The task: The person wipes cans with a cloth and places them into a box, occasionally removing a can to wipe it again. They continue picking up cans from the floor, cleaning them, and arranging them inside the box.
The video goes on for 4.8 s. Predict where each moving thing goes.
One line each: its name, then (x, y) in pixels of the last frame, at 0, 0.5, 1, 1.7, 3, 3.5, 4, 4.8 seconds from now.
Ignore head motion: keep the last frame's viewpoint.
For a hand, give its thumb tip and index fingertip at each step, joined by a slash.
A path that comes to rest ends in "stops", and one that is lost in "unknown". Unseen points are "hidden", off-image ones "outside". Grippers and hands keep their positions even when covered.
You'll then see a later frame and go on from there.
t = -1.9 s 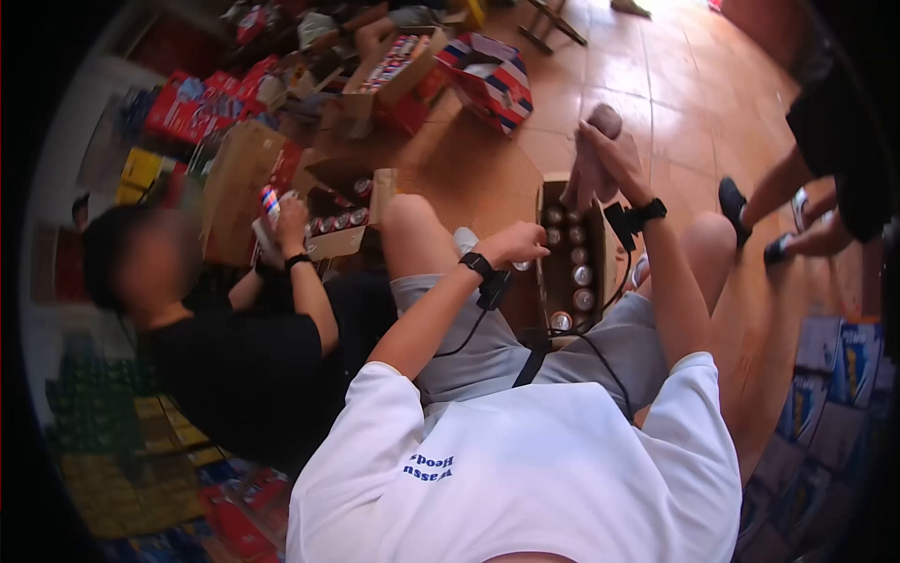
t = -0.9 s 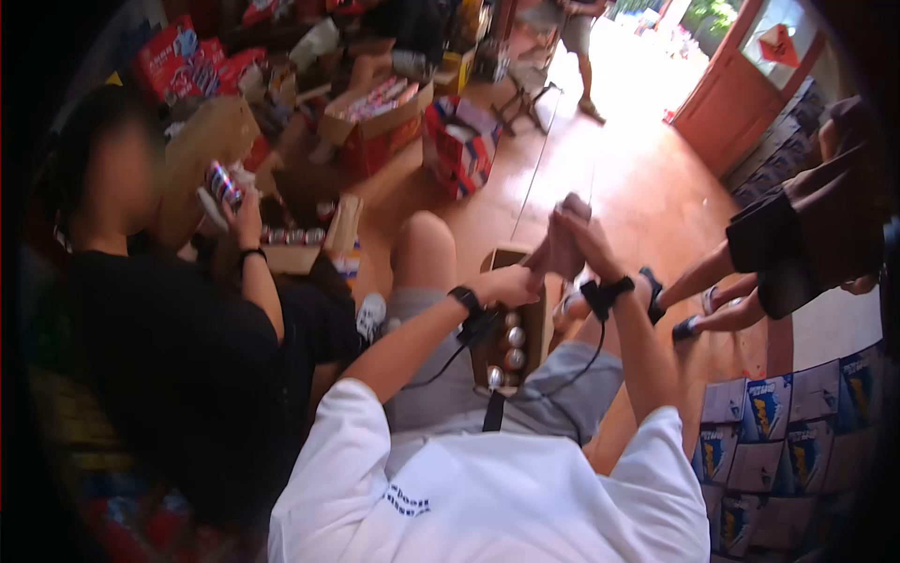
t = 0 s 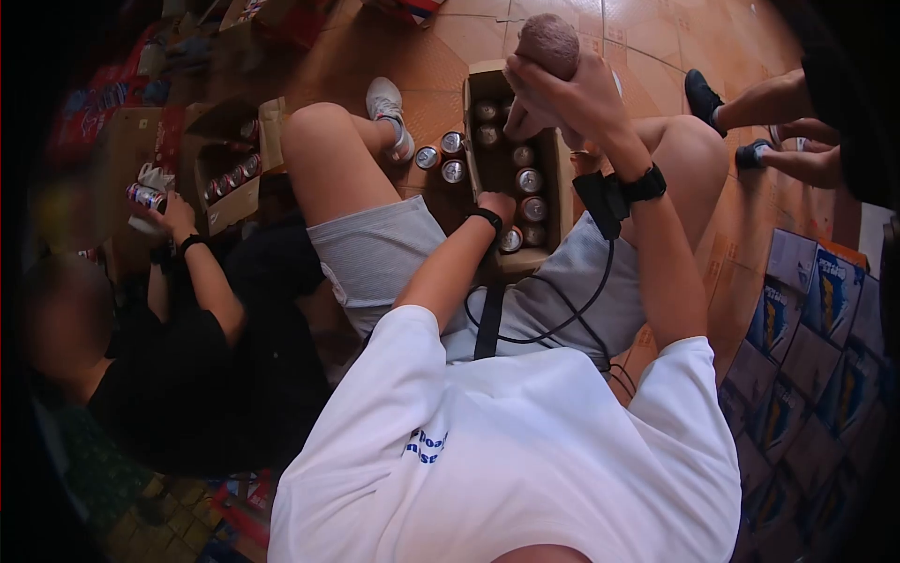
pinkish-brown cloth: (543, 68) (552, 62) (550, 68) (584, 53) (519, 86) (525, 99) (519, 92) (522, 101)
orange soda can with blue stripes: (509, 239) (509, 239) (509, 234) (486, 124) hidden (386, 433) (343, 550) outside
left hand: (507, 229)/(503, 216) (509, 231)/(507, 228) (513, 228)/(512, 227) (442, 110)/(466, 103) unknown
right hand: (515, 65)/(527, 69) (521, 68)/(534, 76) (524, 75)/(537, 78) (560, 42)/(572, 54) (503, 39)/(487, 60) (526, 39)/(501, 53) (493, 75)/(487, 45) (536, 38)/(519, 52)

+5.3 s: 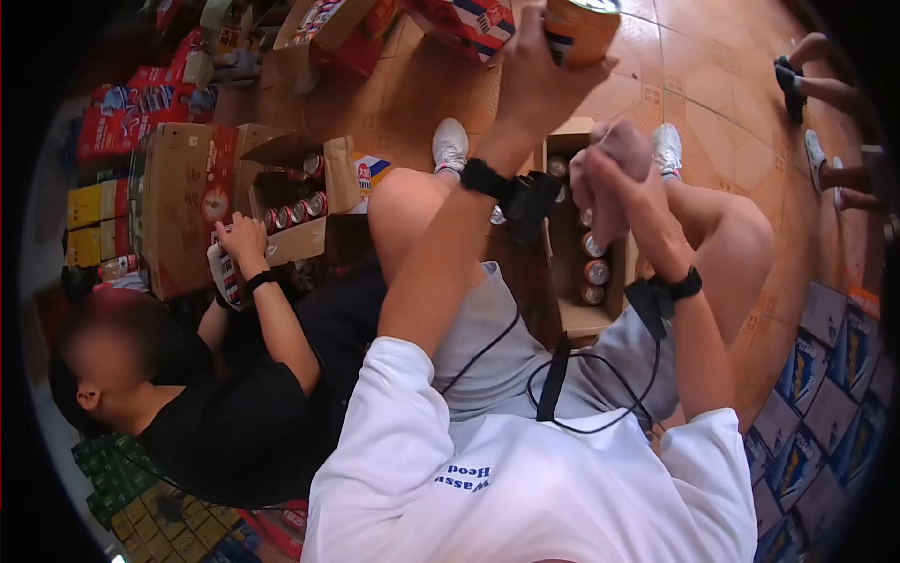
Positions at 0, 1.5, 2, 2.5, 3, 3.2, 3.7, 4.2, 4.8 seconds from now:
pinkish-brown cloth: (607, 172) (631, 57) (616, 64) (622, 80) (616, 78) (611, 74) (604, 73) stops
orange soda can with blue stripes: (581, 28) (534, 67) (559, 87) (571, 98) (572, 101) (570, 103) (566, 102) stops
left hand: (623, 47)/outside (509, 26)/(547, 29) (563, 50)/(561, 53) (583, 64)/(576, 69) (577, 66)/(579, 73) (555, 58)/(582, 66) (550, 61)/(579, 69) (547, 60)/(576, 66) (542, 58)/(573, 64)
right hand: (594, 154)/(588, 146) (676, 35)/(606, 6) (618, 46)/(604, 40) (634, 54)/(599, 50) (625, 53)/(598, 50) (619, 53)/(598, 51) (605, 51)/(594, 51) (601, 52)/(591, 51) unknown

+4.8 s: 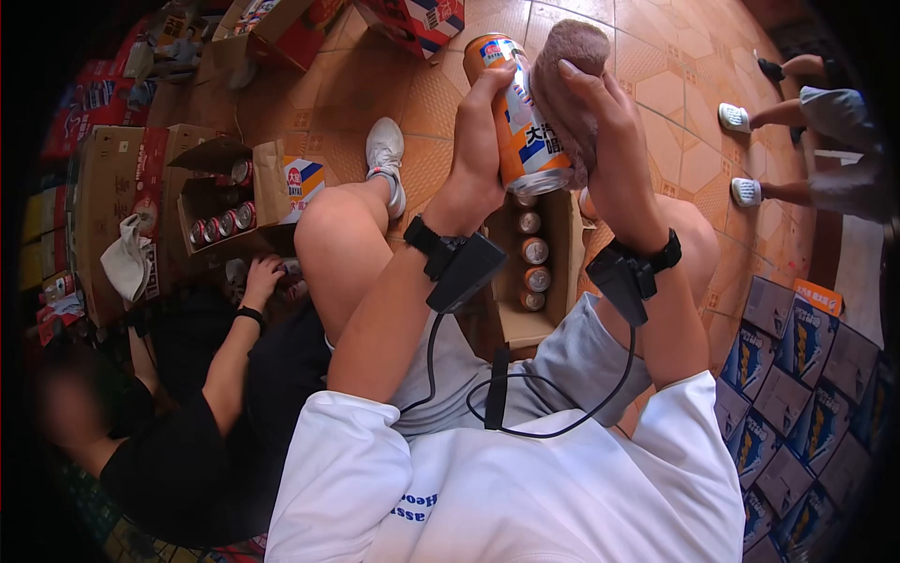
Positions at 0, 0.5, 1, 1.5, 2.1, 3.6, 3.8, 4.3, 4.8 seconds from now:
pinkish-brown cloth: (568, 87) (566, 89) (571, 75) (557, 113) (534, 170) (589, 102) (620, 87) (581, 138) (609, 114)
orange soda can with blue stripes: (519, 115) (517, 115) (512, 107) (512, 102) (493, 105) (509, 103) (546, 120) (506, 104) (548, 105)
left hand: (504, 64)/(536, 72) (507, 69)/(532, 77) (496, 70)/(515, 63) (491, 42)/(522, 52) (479, 40)/(513, 58) (496, 49)/(549, 73) (532, 65)/(580, 87) (490, 57)/(544, 73) (573, 83)/(558, 61)

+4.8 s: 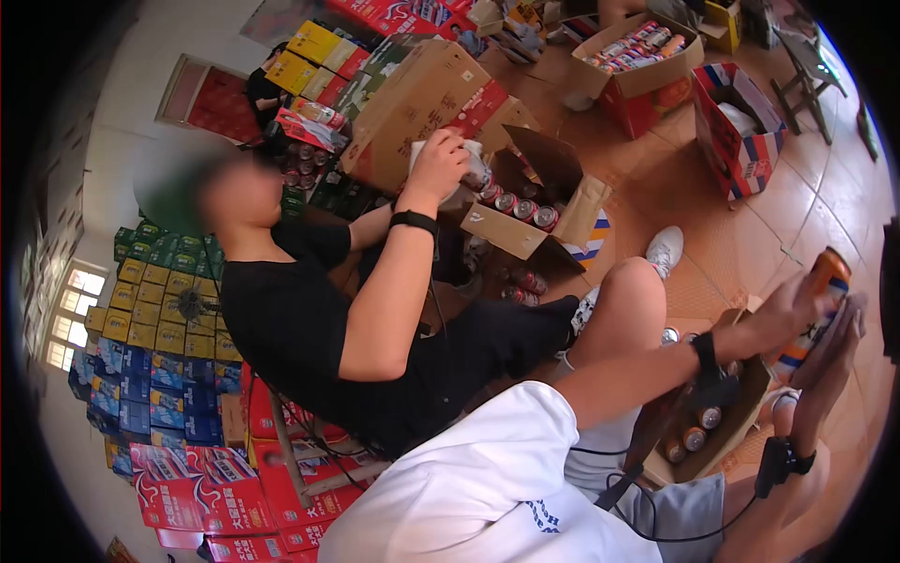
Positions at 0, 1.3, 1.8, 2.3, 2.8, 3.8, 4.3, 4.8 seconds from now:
pinkish-brown cloth: (830, 341) (803, 341) (820, 347) (785, 341) (812, 331) (780, 324) (816, 331) (828, 343)
orange soda can with blue stripes: (807, 312) (793, 284) (801, 317) (783, 274) (796, 312) (774, 274) (768, 271) (730, 308)
left hand: (827, 308)/(825, 285) (811, 264)/(809, 262) (820, 296)/(826, 299) (781, 236)/(793, 244) (806, 273)/(810, 292) (802, 268)/(792, 263) (781, 293)/(772, 254) (738, 312)/(733, 269)
right hand: (856, 323)/(850, 298) (828, 329)/(818, 309) (847, 321)/(835, 295) (809, 325)/(799, 307) (841, 308)/(816, 294) (793, 309)/(785, 300) (845, 301)/(834, 284) (855, 313)/(843, 312)

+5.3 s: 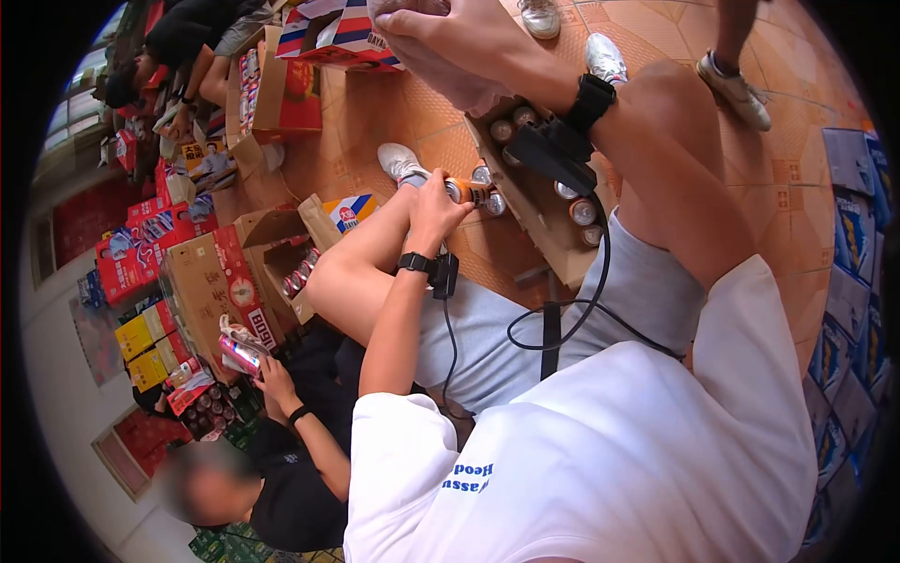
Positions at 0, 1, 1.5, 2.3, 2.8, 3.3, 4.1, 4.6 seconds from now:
pinkish-brown cloth: (436, 56) (421, 55) (401, 47) (404, 64) (411, 76) (426, 74) (431, 92) (441, 91)
orange soda can with blue stripes: (464, 191) (469, 195) (443, 157) (468, 174) (467, 167) (465, 172) stops
left hand: (468, 204)/(447, 179) (480, 214)/(459, 182) (451, 164)/(431, 146) (476, 160)/(456, 168) (466, 155)/(461, 155) (460, 180)/(463, 158) (489, 196)/(467, 151) (501, 213)/(484, 162)
right hand: (398, 20)/(411, 30) (390, 41)/(411, 34) (377, 49)/(386, 34) (386, 61)/(403, 54) (385, 65)/(400, 57) (387, 56)/(394, 44) (385, 64)/(393, 55) (398, 55)/(408, 48)

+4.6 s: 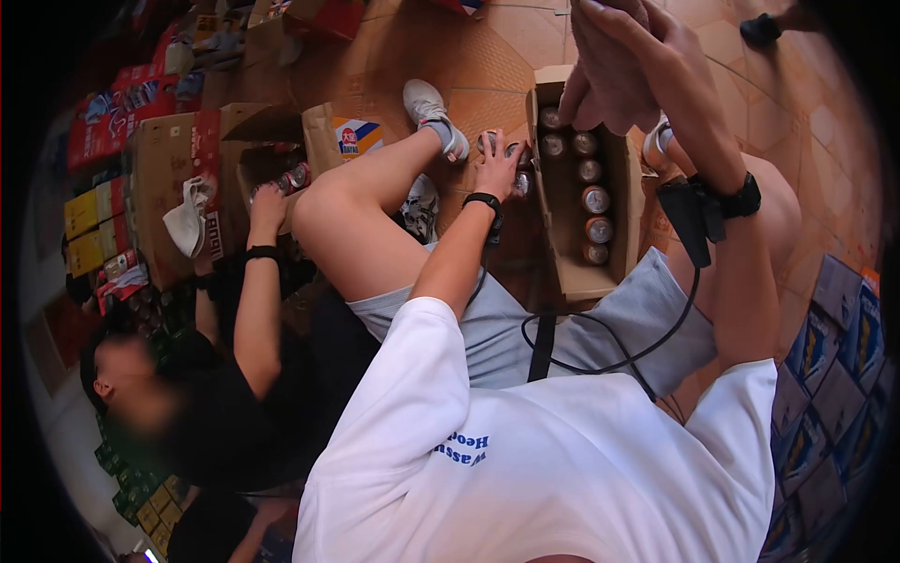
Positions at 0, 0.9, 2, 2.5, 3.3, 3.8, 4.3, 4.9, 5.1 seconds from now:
pinkish-brown cloth: (607, 70) (605, 79) (594, 75) (598, 66) (594, 60) (593, 61) stops
left hand: (518, 197)/(524, 141) (504, 179)/(477, 166) (520, 192)/(524, 192) (519, 193)/(526, 186) stops
right hand: (596, 8)/(594, 6) (588, 5)/(590, 11) (576, 11)/(583, 9) stops

